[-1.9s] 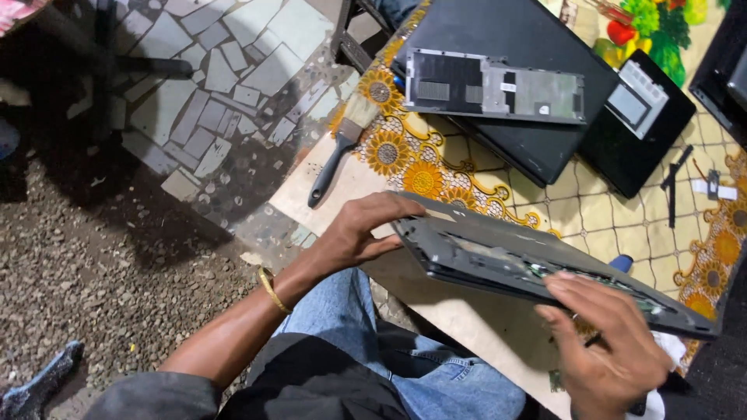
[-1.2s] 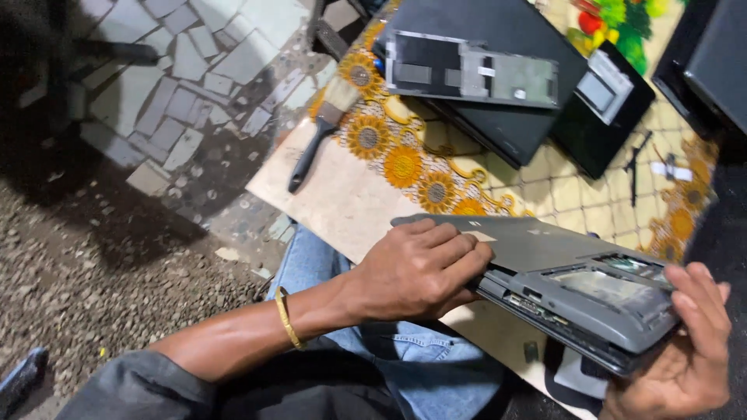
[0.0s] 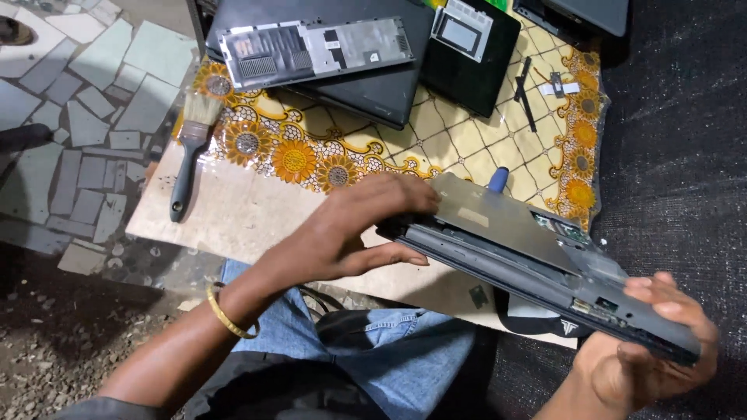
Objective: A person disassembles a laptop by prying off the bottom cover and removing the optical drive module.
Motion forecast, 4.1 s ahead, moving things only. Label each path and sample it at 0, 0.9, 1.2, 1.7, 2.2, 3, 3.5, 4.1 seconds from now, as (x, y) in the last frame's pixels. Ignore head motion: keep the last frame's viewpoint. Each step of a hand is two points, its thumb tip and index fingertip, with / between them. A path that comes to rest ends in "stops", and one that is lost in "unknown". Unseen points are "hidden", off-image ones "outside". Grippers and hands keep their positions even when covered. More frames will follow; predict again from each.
dark gray laptop: (525, 266) (518, 266) (515, 272) (488, 272) (444, 263) (408, 227) (403, 212) (407, 216)
gray laptop bottom cover: (525, 245) (519, 251) (515, 259) (492, 265) (444, 258) (408, 225) (403, 210) (406, 214)
left hand: (422, 263)/(435, 213) (426, 268)/(449, 248) (424, 292)/(439, 260) (392, 284)/(407, 259) (350, 287)/(352, 236) (303, 179)/(307, 165) (315, 146)/(316, 143) (277, 189)/(270, 160)
right hand: (624, 338)/(659, 310) (586, 343)/(662, 327) (565, 356)/(639, 345) (583, 378)/(641, 332) (559, 385)/(506, 303) (434, 302)/(412, 336) (407, 281)/(391, 281) (401, 288)/(409, 306)

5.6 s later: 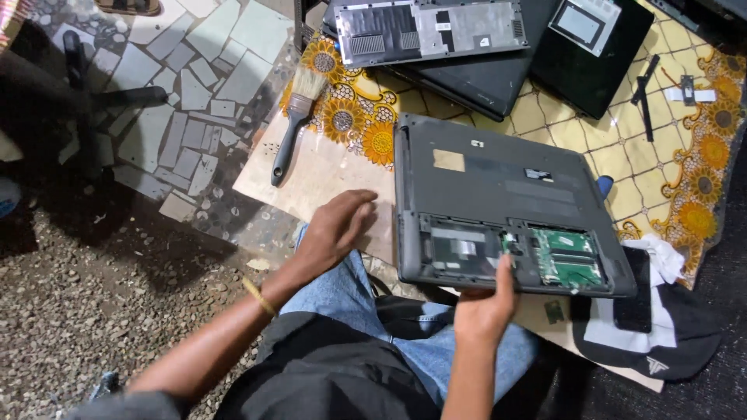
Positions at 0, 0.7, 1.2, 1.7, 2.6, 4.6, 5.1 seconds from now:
dark gray laptop: (508, 208) (473, 209) (483, 215) (492, 213) (506, 245) stops
gray laptop bottom cover: (508, 204) (469, 207) (465, 211) (459, 207) (482, 198) hidden (483, 340)
left hand: (369, 211)/(378, 196) (373, 237)/(367, 211) (378, 249)/(363, 216) (383, 295)/(367, 235) (355, 244)/(377, 210) (368, 195)/(356, 197) (377, 190)/(362, 173)
right hand: (507, 263)/(498, 253) (451, 276)/(422, 287) (575, 277)/(577, 266) (559, 282)/(564, 269) (608, 252)/(608, 232) unknown

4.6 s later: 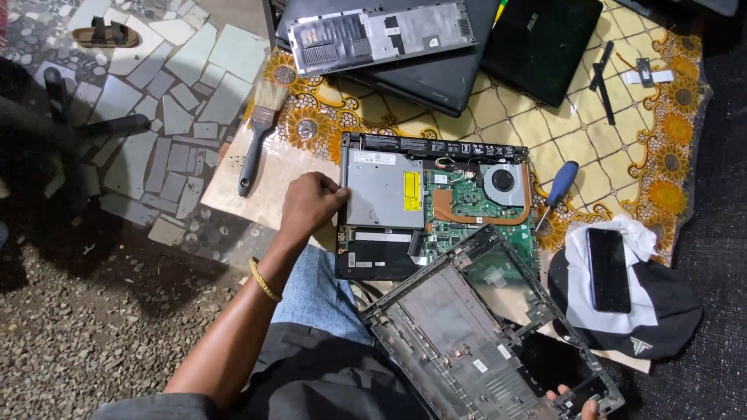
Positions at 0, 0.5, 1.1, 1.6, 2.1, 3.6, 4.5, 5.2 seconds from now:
gray laptop bottom cover: hidden (483, 338) (504, 318) (530, 336) (518, 340) (542, 213) (417, 194) (419, 199)
silver optical drive with yellow label: (384, 189) (383, 186) (382, 181) (367, 180) (324, 174) (388, 34) stops
left hand: (347, 197)/(336, 201) (353, 191)/(339, 176) (346, 183)/(343, 171) (330, 185)/(324, 165) (281, 179)/(278, 157) (376, 95)/(395, 157) (323, 193)/(318, 164) (330, 203)/(326, 174)

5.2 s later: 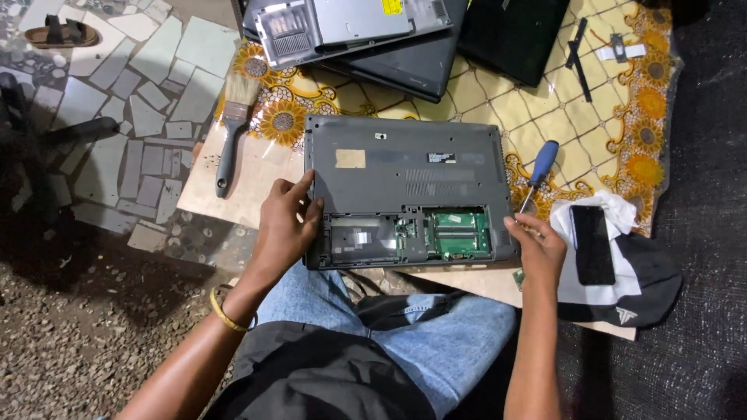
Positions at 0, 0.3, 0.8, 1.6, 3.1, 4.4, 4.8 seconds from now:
dark gray laptop: (409, 192) (407, 191) (408, 191) (409, 188) (420, 184) (426, 202) (457, 220)
gray laptop bottom cover: (409, 190) (407, 188) (408, 189) (409, 187) (420, 182) (441, 193) (470, 210)
left hand: (317, 201)/(311, 171) (321, 203)/(314, 170) (319, 207)/(314, 180) (338, 228)/(327, 191) (333, 244)/(332, 259) (435, 297)/(406, 328) (364, 158)/(387, 111)
right hand: (510, 220)/(521, 214) (505, 217)/(518, 213) (500, 228)/(512, 223) (503, 226)/(511, 218) (491, 153)/(518, 146) (433, 307)/(440, 267) (463, 326)/(476, 300)

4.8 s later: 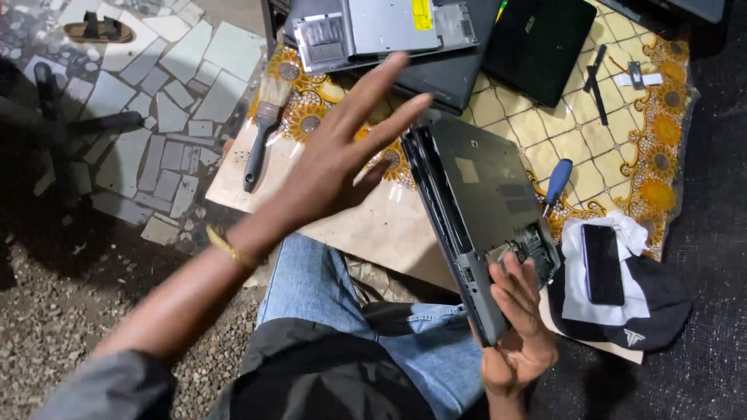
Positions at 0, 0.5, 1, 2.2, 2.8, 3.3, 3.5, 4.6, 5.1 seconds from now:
dark gray laptop: (476, 222) (509, 243) (525, 251) (482, 244) (432, 259) (431, 270) (430, 284) (439, 311) (424, 329)
gray laptop bottom cover: (488, 213) (518, 232) (531, 237) (486, 240) (432, 256) (432, 268) (431, 282) (439, 311) (429, 353)
left hand: (389, 159)/(421, 114) (433, 185)/(460, 149) (444, 235)/(459, 176) (408, 269)/(418, 229) (386, 209)/(391, 218) (360, 254)/(367, 250) (353, 240)/(357, 236) (400, 245)/(386, 230) (499, 321)/(446, 285)
right hand: (476, 325)/(491, 299) (565, 355)/(581, 326) (595, 343)/(628, 322) (598, 321)/(562, 294) (473, 334)/(472, 311) (502, 313)/(471, 322) (502, 331)/(480, 332) (544, 290)/(549, 286) (567, 327)/(528, 296)

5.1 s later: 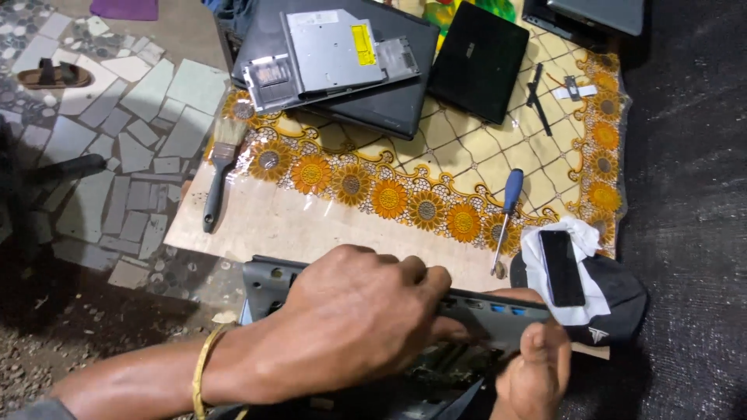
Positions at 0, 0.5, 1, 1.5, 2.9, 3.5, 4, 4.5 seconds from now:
dark gray laptop: (397, 344) (362, 307) (382, 297) (389, 258) (455, 254) (436, 253) (411, 250) (419, 246)
gray laptop bottom cover: (403, 367) (362, 307) (382, 297) (389, 256) (454, 242) (438, 242) (414, 239) (422, 234)
silver optical drive with yellow label: (333, 51) (333, 51) (333, 51) (333, 51) (333, 51) (333, 51) (334, 45) outside
left hand: (461, 330)/(411, 299) (416, 232)/(369, 225) (302, 320)/(304, 307) (313, 249)/(310, 262) (360, 249)/(362, 218) (287, 34)/(290, 50) (331, 31)/(293, 18) outside
right hand: (530, 326)/(496, 299) (469, 287)/(462, 302) (494, 273)/(457, 257) (466, 300)/(456, 281) (557, 300)/(549, 270) (502, 343)/(520, 294) (475, 355)/(488, 304) (483, 341)/(499, 295)

